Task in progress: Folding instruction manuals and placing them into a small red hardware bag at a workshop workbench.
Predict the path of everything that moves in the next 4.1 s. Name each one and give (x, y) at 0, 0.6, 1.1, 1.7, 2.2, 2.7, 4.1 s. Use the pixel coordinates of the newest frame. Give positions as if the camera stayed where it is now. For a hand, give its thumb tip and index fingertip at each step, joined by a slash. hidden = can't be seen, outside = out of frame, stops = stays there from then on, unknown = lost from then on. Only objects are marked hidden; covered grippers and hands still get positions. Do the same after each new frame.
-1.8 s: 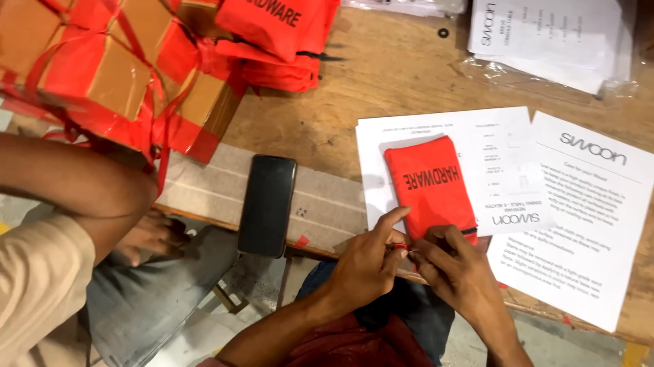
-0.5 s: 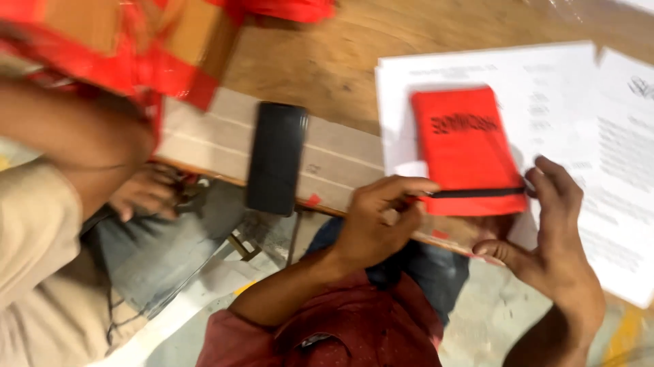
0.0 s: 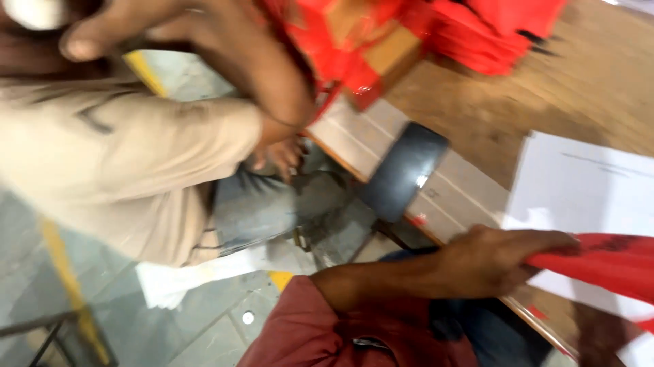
red hardware bag: (605, 263) (647, 124) (586, 66) (533, 115) (533, 115) hidden hidden
dining table assembly instruction sheet: (593, 204) (593, 204) (593, 204) (593, 204) (593, 204) outside outside
left hand: (540, 276)/(566, 247) (587, 273)/(595, 217) (538, 267)/(553, 250) (555, 308)/(555, 269) (540, 272)/(542, 245) (630, 322)/(630, 275) (614, 313)/(621, 272)

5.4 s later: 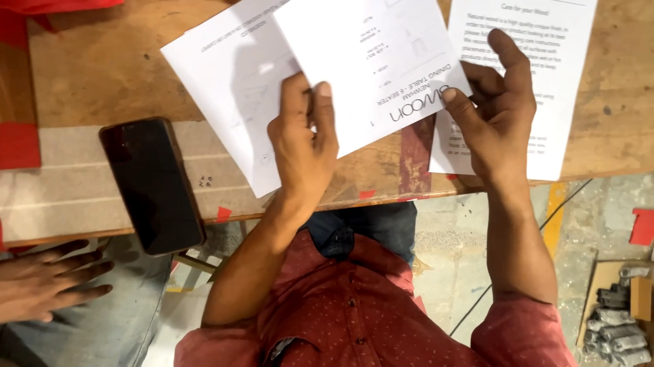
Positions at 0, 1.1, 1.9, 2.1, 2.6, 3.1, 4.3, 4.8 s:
dining table assembly instruction sheet: (358, 66) (359, 61) (358, 61) (357, 65) (358, 66) (358, 65) (379, 88) (431, 103)
wood care instruction sheet: (514, 71) (518, 90) (512, 95) (512, 95) (514, 93) (512, 91) (462, 112) (497, 125)
left hand: (329, 90)/(332, 84) (328, 97)/(338, 80) (325, 99)/(335, 84) (326, 98)/(335, 84) (327, 95)/(337, 81) (326, 95)/(336, 81) (442, 161)/(445, 111) (476, 171)/(484, 83)
right hand: (448, 94)/(492, 41) (533, 180)/(545, 160) (514, 196)/(521, 169) (503, 193)/(513, 166) (500, 196)/(502, 172) (512, 181)/(517, 169) (466, 201)/(478, 190) (477, 197)/(517, 167)

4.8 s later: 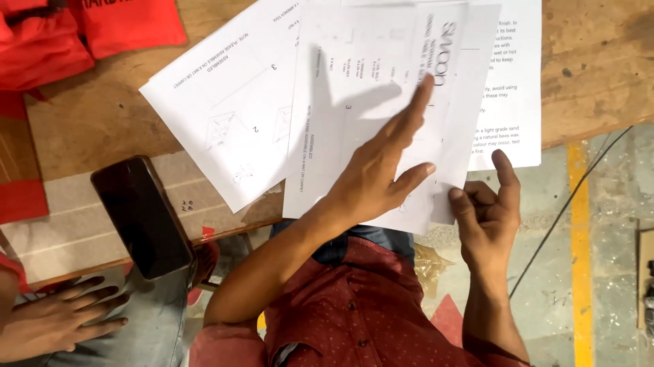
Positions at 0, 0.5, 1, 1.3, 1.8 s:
dining table assembly instruction sheet: (368, 112) (407, 112) (414, 17) outside outside
wood care instruction sheet: (465, 117) (473, 94) (475, 27) (460, 21) outside
left hand: (439, 168)/(418, 84) (400, 122)/(372, 35) (305, 17)/outside (247, 29)/outside (262, 34)/(215, 5)
right hand: (459, 192)/(496, 156) (492, 188)/(502, 165) (503, 83)/(533, 36) (481, 11)/outside (474, 5)/outside

